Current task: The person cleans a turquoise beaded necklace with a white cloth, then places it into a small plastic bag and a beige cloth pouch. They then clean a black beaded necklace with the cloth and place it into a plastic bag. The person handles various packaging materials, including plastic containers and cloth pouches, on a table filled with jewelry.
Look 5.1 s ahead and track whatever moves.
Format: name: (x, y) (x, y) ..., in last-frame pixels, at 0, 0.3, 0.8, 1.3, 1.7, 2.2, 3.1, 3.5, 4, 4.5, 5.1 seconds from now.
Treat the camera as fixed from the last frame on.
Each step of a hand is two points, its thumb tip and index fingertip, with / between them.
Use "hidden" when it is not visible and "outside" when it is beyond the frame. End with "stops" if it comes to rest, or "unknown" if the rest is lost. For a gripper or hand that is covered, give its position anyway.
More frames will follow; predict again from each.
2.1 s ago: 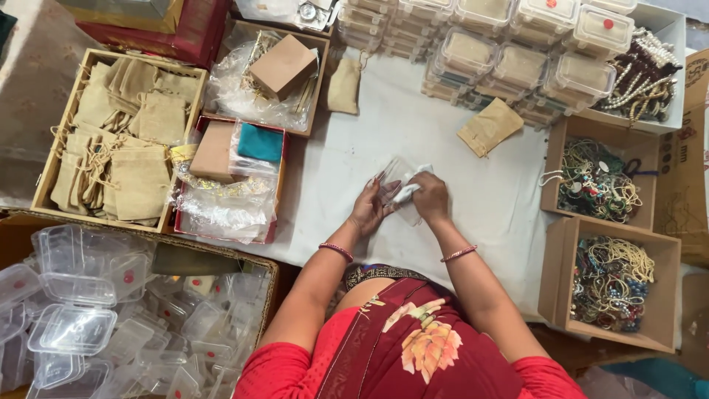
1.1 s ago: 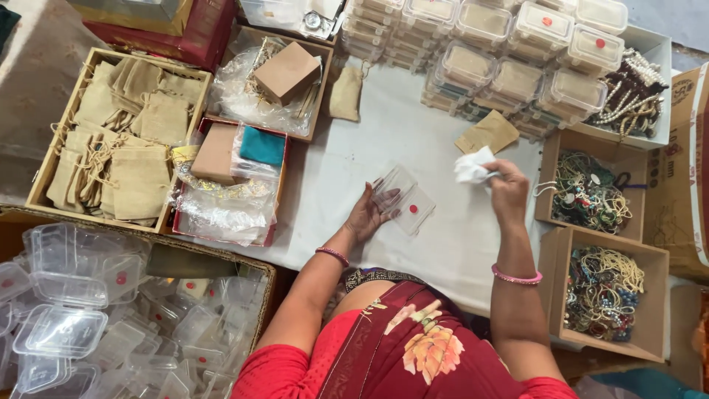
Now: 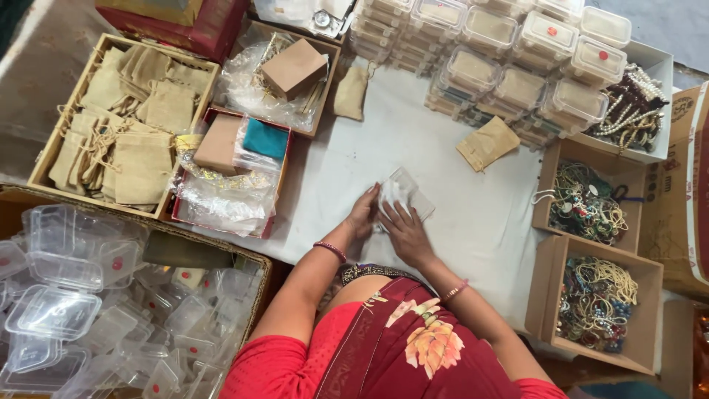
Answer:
small clear plastic container with red sticker: (403, 196) (416, 178) (396, 193) stops
white cloth: (389, 206) (479, 210) (523, 222) stops
beige drawstring pouch: (487, 143) (487, 143) (487, 143) (432, 154) (399, 200) (397, 209) (399, 212) (400, 212) (401, 213) (403, 212) (396, 210)
left hand: (374, 185)/(386, 187) (404, 187)/(410, 173) (381, 224)/(384, 210) (400, 188)/(393, 168) (384, 218)/(385, 209) (379, 228)/(380, 220) (395, 229)/(399, 213) (390, 217)/(397, 206) (395, 222)/(394, 208) (395, 224)/(391, 215) (390, 213)/(389, 204)
right hand: (391, 232)/(380, 213) (480, 222)/(477, 209) (453, 191)/(464, 172) (452, 157)/(450, 152) (411, 219)/(409, 212) (414, 231)/(408, 225) (410, 229)/(407, 215) (406, 220)/(409, 210) (408, 225)/(411, 221) (408, 225)/(412, 218) (401, 215)/(401, 207)

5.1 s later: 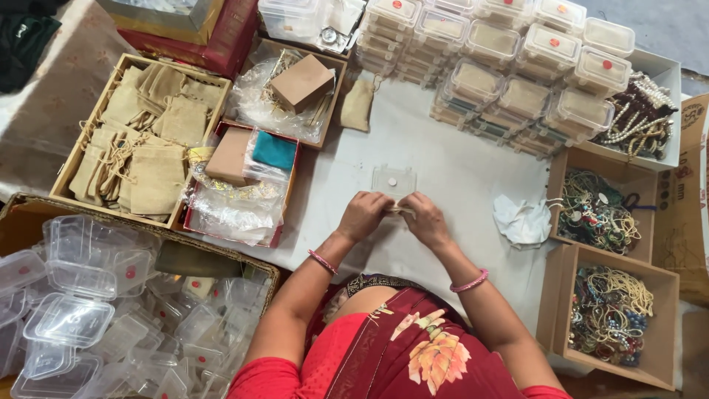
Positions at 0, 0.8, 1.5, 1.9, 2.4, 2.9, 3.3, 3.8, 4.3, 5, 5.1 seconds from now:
small clear plastic container with red sticker: (394, 187) (395, 188) (393, 206) (396, 206) (390, 202) (442, 76) outside outside outside stops
left hand: (391, 210)/(390, 201) (387, 219)/(388, 201) (389, 232)/(389, 220) (383, 229)/(381, 208) (384, 222)/(380, 204) (385, 221)/(383, 209) (389, 214)/(385, 205) unknown
right hand: (402, 212)/(401, 204) (392, 231)/(395, 208) (418, 197)/(413, 194) (398, 231)/(402, 213) (390, 222)/(396, 204) (446, 100)/(451, 78) outside outside (461, 74)/(460, 75) (652, 204)/(649, 186) (660, 201)/(658, 184)

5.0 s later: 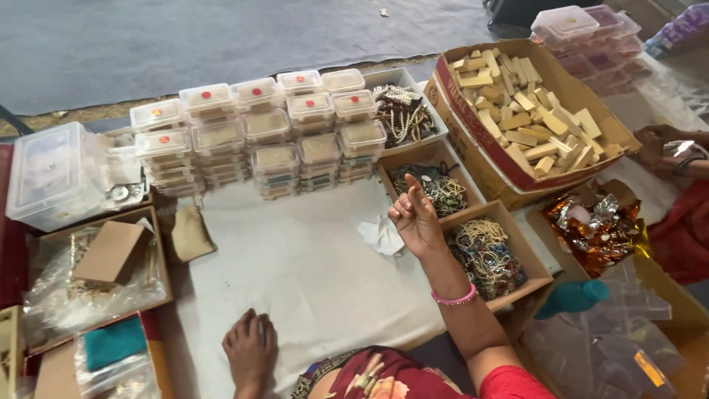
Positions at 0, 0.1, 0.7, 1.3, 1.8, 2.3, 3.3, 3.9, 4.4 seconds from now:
black beaded necklace: hidden hidden hidden (424, 186) (401, 192) (266, 294) (266, 287) (266, 326) (301, 294)
left hand: (270, 325)/(262, 316) (271, 326)/(264, 317) (271, 323)/(262, 313) (269, 328)/(260, 321) (270, 339)/(262, 329) (247, 331)/(242, 321) (242, 314)/(247, 305) (246, 286)/(247, 287) (233, 296)/(242, 299)
right hand: (414, 190)/(406, 178) (416, 186)/(410, 172) (434, 158)/(435, 154) (432, 199)/(433, 191) (395, 191)/(391, 184) (287, 268)/(283, 252) (259, 315)/(252, 305) (270, 298)/(260, 287) (332, 279)/(323, 259)

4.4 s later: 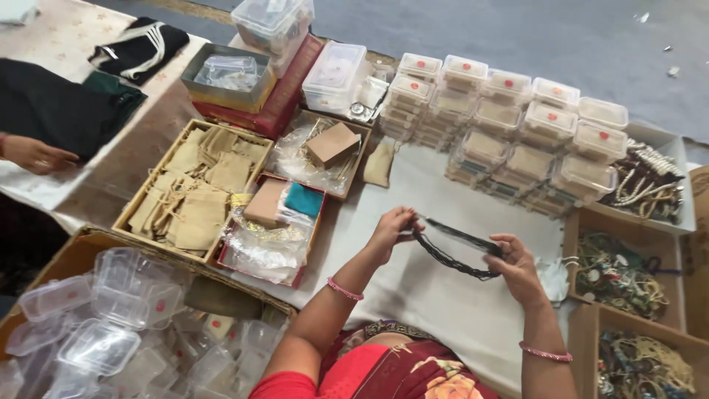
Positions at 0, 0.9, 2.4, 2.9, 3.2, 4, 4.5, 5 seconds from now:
white cloth: (551, 278) (406, 239) (391, 242) (483, 229) (387, 241) (400, 236) (464, 237) (459, 234)
black beaded necklace: (455, 248) (436, 253) (431, 249) (424, 248) (426, 249) (439, 248) (423, 253) (436, 238)
left hand: (410, 211)/(413, 218) (379, 239)/(378, 245) (379, 241)/(376, 247) (381, 239)/(379, 245) (377, 241)/(376, 248) (384, 246)/(379, 252) (402, 234)/(396, 235) (429, 218)/(426, 219)
right hand: (487, 257)/(490, 237) (399, 254)/(392, 232) (402, 260)/(391, 244) (477, 246)/(476, 234) (400, 259)/(386, 243) (410, 250)/(402, 242) (461, 248)/(463, 237) (457, 245)/(466, 233)

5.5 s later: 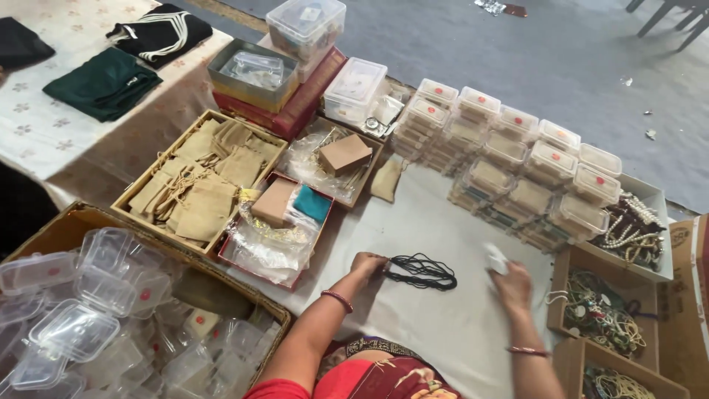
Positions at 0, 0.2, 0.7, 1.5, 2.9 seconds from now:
white cloth: (495, 258) (415, 249) (475, 265) (509, 281) (430, 265)
right hand: (484, 268)/(499, 262) (415, 265)/(423, 250) (473, 289)/(478, 267) (498, 296)/(500, 277) (421, 294)/(423, 269)

